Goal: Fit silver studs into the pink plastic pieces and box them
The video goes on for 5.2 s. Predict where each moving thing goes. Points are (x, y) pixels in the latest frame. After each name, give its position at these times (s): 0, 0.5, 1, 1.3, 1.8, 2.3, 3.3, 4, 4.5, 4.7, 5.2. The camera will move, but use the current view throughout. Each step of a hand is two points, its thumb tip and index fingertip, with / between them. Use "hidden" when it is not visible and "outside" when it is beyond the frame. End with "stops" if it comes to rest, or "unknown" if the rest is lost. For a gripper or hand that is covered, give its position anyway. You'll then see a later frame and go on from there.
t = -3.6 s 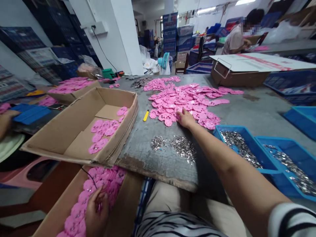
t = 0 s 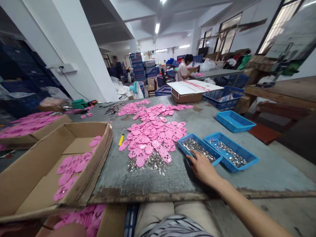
blue tray of silver studs: (199, 149) (196, 151) (196, 154) (194, 155) stops
blue tray of silver studs: (231, 151) (232, 150) (223, 154) stops
pink plastic piece: hidden hidden (164, 157) (163, 153) (159, 165) (152, 176) (154, 178) (160, 177) (157, 176) (159, 176) (160, 180)
right hand: (194, 164)/(185, 156) (203, 152)/(212, 144) (179, 157)/(176, 149) (164, 156)/(168, 154) (164, 166)/(166, 168) (170, 171)/(169, 171) (178, 173)/(175, 174) (170, 181)/(172, 186) (165, 181)/(169, 183) (169, 179)/(172, 182) (167, 182)/(171, 186)

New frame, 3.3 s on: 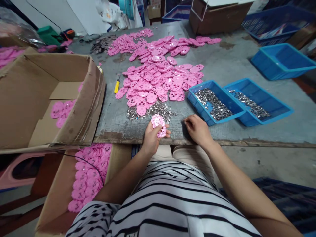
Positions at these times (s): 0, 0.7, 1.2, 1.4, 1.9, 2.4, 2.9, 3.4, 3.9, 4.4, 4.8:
pink plastic piece: (159, 125) (166, 125) (162, 123) (165, 123) (168, 127) (170, 130) (169, 127) (166, 129) (165, 126) (166, 127) (169, 129)
left hand: (164, 124)/(161, 122) (175, 130)/(168, 125) (175, 126)/(164, 123) (163, 118)/(167, 118) (174, 135)/(167, 118) (178, 139)/(170, 121) (174, 133)/(168, 115) (171, 134)/(162, 120) (167, 127)/(167, 120) (174, 129)/(169, 122) (181, 133)/(174, 125)
right hand: (185, 122)/(182, 123) (177, 129)/(178, 133) (172, 128)/(176, 131) (177, 127)/(180, 130) (175, 130)/(179, 133) (175, 131)/(179, 134) (176, 131)/(181, 132) (201, 112)/(202, 111) (211, 109)/(209, 110) (199, 109)/(201, 112) (176, 132)/(181, 133)

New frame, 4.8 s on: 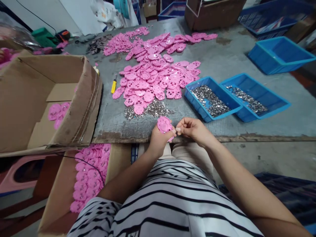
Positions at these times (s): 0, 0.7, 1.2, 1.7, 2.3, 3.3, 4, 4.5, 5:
pink plastic piece: (165, 127) (167, 129) (170, 129) (172, 130) (172, 131) (168, 132) (167, 132) (166, 127) (167, 130)
left hand: (178, 130)/(171, 122) (175, 123)/(172, 121) (160, 118)/(173, 119) (165, 117)/(176, 122) (180, 138)/(176, 123) (175, 138)/(172, 125) (175, 136)/(171, 124) (179, 131)/(168, 121) (180, 134)/(171, 125)
right hand: (173, 130)/(178, 130) (178, 128)/(180, 132) (174, 131)/(176, 135) (174, 132)/(176, 133) (208, 107)/(208, 109) (210, 101)/(209, 99) (207, 99)/(209, 101) (178, 129)/(181, 127) (179, 131)/(178, 135)

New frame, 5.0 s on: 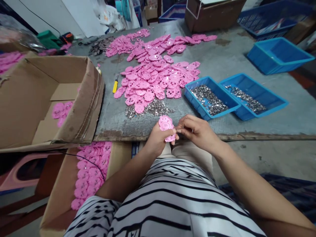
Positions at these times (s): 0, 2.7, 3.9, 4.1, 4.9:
right hand: (178, 128)/(178, 132) (229, 101)/(229, 102) (176, 127)/(179, 130) (176, 126)/(179, 128) (175, 124)/(173, 128)

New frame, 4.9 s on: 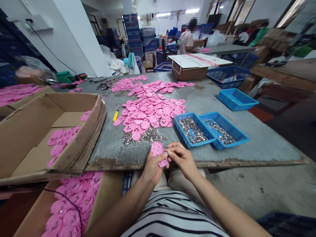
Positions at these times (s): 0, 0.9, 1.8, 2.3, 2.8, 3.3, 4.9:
pink plastic piece: (159, 154) (162, 154) (166, 157) (166, 156) (167, 155) (163, 154) (80, 202)
left hand: (170, 152)/(164, 148) (161, 144)/(164, 146) (163, 146)/(166, 145) (165, 143)/(168, 144) (173, 157)/(167, 145) (170, 159)/(166, 144) (82, 195)/(81, 197)
right hand: (167, 151)/(166, 155) (171, 150)/(173, 155) (168, 155)/(171, 160) (168, 154)/(169, 157) (168, 154)/(170, 157) (169, 151)/(168, 155) unknown

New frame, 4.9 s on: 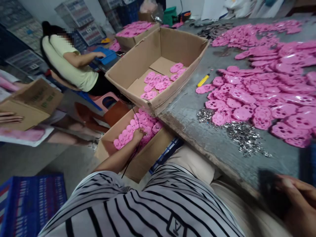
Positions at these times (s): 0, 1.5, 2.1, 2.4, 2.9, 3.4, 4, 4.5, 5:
pink plastic piece: hidden (224, 145) (235, 157) (240, 155) (241, 153) (252, 153) (247, 150) (270, 161) (267, 166)
left hand: (146, 129)/(144, 130) (230, 145)/(232, 139) (253, 157)/(239, 155) (261, 158)/(242, 154) (264, 160)/(242, 151) (281, 174)/(254, 155) (261, 167)/(252, 154) (287, 173)/(282, 154) (296, 193)/(275, 156)

